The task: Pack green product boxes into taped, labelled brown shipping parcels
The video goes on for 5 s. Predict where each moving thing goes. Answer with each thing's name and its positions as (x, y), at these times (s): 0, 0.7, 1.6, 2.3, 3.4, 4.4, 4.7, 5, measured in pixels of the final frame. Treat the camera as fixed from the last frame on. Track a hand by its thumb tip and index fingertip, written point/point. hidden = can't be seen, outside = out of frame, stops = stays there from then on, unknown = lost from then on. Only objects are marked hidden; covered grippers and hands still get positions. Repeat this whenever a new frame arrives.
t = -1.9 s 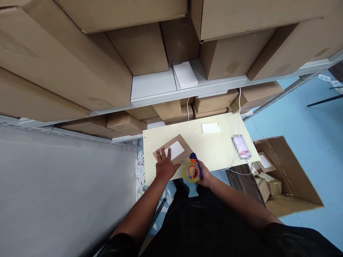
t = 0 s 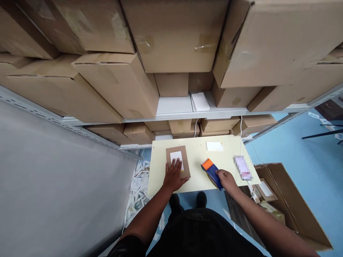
small brown shipping parcel: (178, 162) (178, 162) (182, 164) (187, 159) stops
orange and blue tape dispenser: (213, 173) (171, 104) (175, 104) stops
white shipping label: (214, 146) (214, 146) (214, 146) (214, 146) (213, 145) (213, 144) (209, 146) (201, 147)
left hand: (188, 178)/(182, 161) (186, 180)/(181, 163) (171, 166)/(168, 160) (172, 159)/(172, 158) (210, 149)/(211, 148) (211, 146)/(210, 146) (208, 145)/(207, 142) (205, 137)/(202, 139)
right hand: (216, 170)/(220, 179) (170, 106)/(176, 104) (197, 159)/(195, 165) unknown

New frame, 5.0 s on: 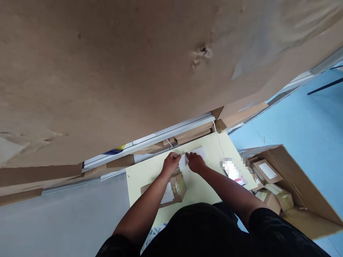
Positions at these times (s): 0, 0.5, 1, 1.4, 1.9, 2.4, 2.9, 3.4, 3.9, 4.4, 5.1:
white shipping label: (183, 161) (173, 167) (169, 185) (144, 221) outside outside outside outside outside outside (129, 256)
left hand: (181, 155)/(179, 156) (170, 165)/(169, 167) (156, 185)/(163, 189) (129, 234)/(137, 230) outside outside outside outside outside outside outside
right hand: (190, 161)/(187, 153) (191, 161)/(187, 152) (177, 179)/(174, 173) (144, 226)/(148, 222) outside/(142, 254) outside outside/(151, 256) outside (152, 250)/(162, 233) outside (142, 248)/(143, 249)

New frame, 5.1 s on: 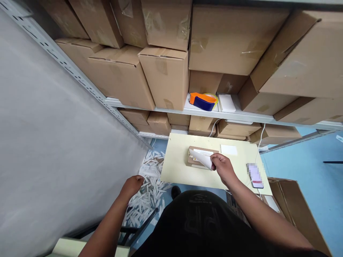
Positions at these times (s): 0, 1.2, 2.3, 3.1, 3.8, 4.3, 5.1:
small brown shipping parcel: (201, 158) (201, 158) (200, 157) (213, 151) (280, 183) (272, 199) (272, 199)
white shipping label: (204, 158) (210, 160) (202, 155) (223, 151) outside (268, 196) (268, 196)
left hand: (143, 180)/(143, 183) (209, 165)/(208, 168) (195, 155)/(192, 157) (207, 147)/(206, 143) outside/(334, 188) outside (236, 155)/(233, 157)
right hand: (212, 159)/(210, 161) (223, 160)/(221, 163) (213, 159)/(212, 160) (245, 158)/(240, 156) outside outside (280, 162)/(272, 164)

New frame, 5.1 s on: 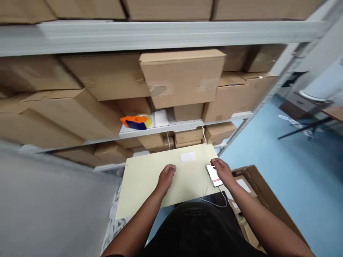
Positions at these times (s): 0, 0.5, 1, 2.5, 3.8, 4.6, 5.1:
green product box: hidden outside outside outside (136, 209) (158, 181) (157, 180)
left hand: (175, 167)/(176, 169) (146, 226)/(149, 222) outside outside (103, 244)/(105, 231) (153, 188)/(153, 185) (149, 184)/(151, 182)
right hand: (213, 160)/(211, 163) (183, 178)/(182, 179) outside outside (135, 220)/(138, 202) (162, 189)/(159, 177) (157, 190)/(159, 176)

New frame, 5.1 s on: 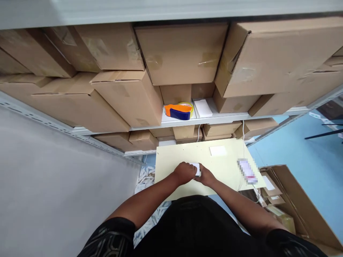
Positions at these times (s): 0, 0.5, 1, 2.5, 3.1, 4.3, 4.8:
green product box: (196, 170) (197, 171) (196, 166) (194, 170) (198, 170) (200, 168) (194, 162)
pale blue bottle: hidden hidden hidden (194, 172) (196, 170) (201, 163) (192, 177)
left hand: (192, 173)/(193, 172) (191, 178)/(195, 171) (191, 169)/(192, 167) (191, 175)/(194, 171) (198, 175)/(193, 167) (190, 169)/(188, 158) (178, 170)/(177, 156)
right hand: (195, 179)/(195, 166) (195, 180)/(195, 165) (195, 175)/(196, 162) (197, 172)/(195, 161) (198, 180)/(196, 164) (200, 174)/(196, 158) (203, 183)/(193, 179)

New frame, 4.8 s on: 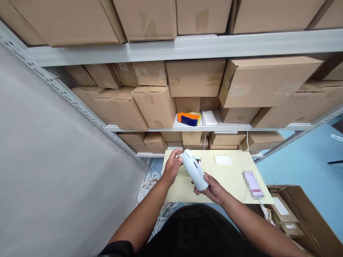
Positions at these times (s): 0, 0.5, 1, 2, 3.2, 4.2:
green product box: (198, 160) (198, 160) (198, 160) (198, 160) hidden (191, 165)
pale blue bottle: (194, 170) (181, 172) (181, 172) (178, 170) (187, 172) (201, 163)
left hand: (183, 160)/(183, 151) (177, 165)/(183, 159) (181, 169)/(184, 161) (178, 169)/(179, 160) (191, 182)/(186, 161) (192, 167)/(190, 169)
right hand: (203, 175)/(195, 174) (186, 188)/(183, 182) (182, 190)/(182, 181) (176, 186)/(180, 180) (182, 162)/(190, 152) (206, 156)/(212, 156)

